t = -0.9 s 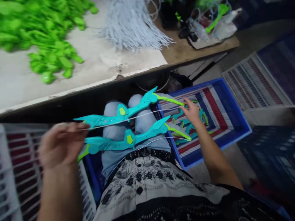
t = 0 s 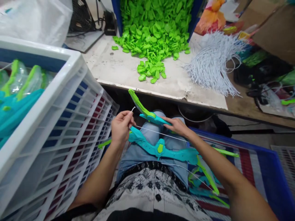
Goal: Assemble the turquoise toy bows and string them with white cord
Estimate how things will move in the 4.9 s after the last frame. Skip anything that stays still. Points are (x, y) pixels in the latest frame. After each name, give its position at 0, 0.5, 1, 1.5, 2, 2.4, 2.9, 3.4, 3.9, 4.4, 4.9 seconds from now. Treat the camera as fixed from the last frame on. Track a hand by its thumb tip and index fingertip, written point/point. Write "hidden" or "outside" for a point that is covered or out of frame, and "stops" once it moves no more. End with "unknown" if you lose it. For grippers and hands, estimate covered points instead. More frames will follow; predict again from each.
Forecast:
turquoise and green toy bow: (177, 128) (174, 125) (174, 124) (172, 130) (167, 131) (171, 133) (173, 135) (172, 136) (171, 138) stops
white cord: (168, 136) (158, 125) (159, 124) (157, 129) (151, 133) (127, 96) (173, 141) (172, 143) (171, 147) (182, 160) (180, 163)
left hand: (135, 113)/(133, 114) (132, 95)/(132, 98) (134, 94)/(132, 96) (130, 103)/(128, 101) (131, 109)/(128, 107) (129, 103)/(134, 105) (119, 101)/(120, 101) (121, 106)/(122, 106) (120, 110)/(121, 107) (125, 112)/(126, 112) (125, 120)/(127, 119)
right hand: (165, 125)/(161, 117) (165, 124)/(161, 117) (165, 125)/(161, 118) (152, 108)/(149, 102) (129, 101)/(132, 103) (133, 82)/(134, 86) (124, 105)/(122, 106) (122, 105)/(117, 103) (121, 106)/(119, 106) (126, 110)/(126, 112) (128, 118)/(128, 120)

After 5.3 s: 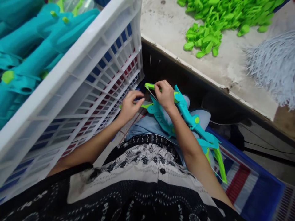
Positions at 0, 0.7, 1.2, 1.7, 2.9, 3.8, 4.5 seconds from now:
turquoise and green toy bow: (170, 128) (176, 126) (168, 136) (175, 145) (174, 142) (172, 145) (179, 155)
white cord: hidden hidden (163, 167) (166, 154) (161, 139) (160, 140) (164, 144)
left hand: (145, 101)/(146, 98) (138, 136)/(137, 136) (138, 136)/(131, 145) (144, 121)/(143, 123) (142, 97)/(141, 100) (144, 95)/(141, 91) (146, 76)/(146, 74)
right hand: (155, 85)/(154, 88) (142, 104)/(137, 100) (132, 114)/(128, 105) (149, 119)/(145, 110) (150, 116)/(147, 107) (141, 90)/(144, 93) (140, 96)/(140, 100)

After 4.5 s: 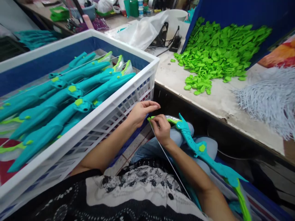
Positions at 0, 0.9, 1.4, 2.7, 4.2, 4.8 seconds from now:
turquoise and green toy bow: (201, 149) (201, 149) (201, 149) (201, 149) (201, 149) (206, 157)
turquoise and green toy bow: (187, 181) (191, 180) (188, 172) (183, 164) (191, 170) (185, 174)
white cord: (171, 166) (162, 123) (183, 166) (180, 163) (178, 161) (165, 166)
left hand: (159, 106)/(158, 105) (163, 110)/(162, 109) (159, 111)/(156, 112) (161, 113)/(158, 114) (162, 119)/(162, 121) (148, 133)/(147, 134)
right hand: (153, 119)/(152, 122) (157, 118)/(156, 120) (160, 111)/(157, 112) (162, 111)/(160, 114) (163, 117)/(162, 117) (189, 145)/(195, 134)

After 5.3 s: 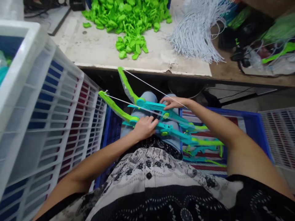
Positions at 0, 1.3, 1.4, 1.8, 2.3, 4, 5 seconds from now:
turquoise and green toy bow: (166, 114) hidden hidden outside outside outside outside
turquoise and green toy bow: (162, 131) hidden hidden outside outside outside outside

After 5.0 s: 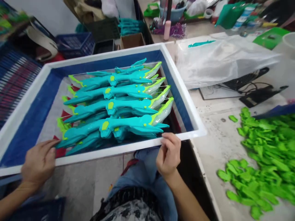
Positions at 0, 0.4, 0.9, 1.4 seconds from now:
left hand: (58, 151)/(67, 141) (62, 149)/(60, 139) (53, 153)/(57, 155) (11, 191)/(2, 190)
right hand: (163, 145)/(160, 140) (163, 143)/(157, 139) (77, 109)/(74, 109) (45, 135)/(53, 136)

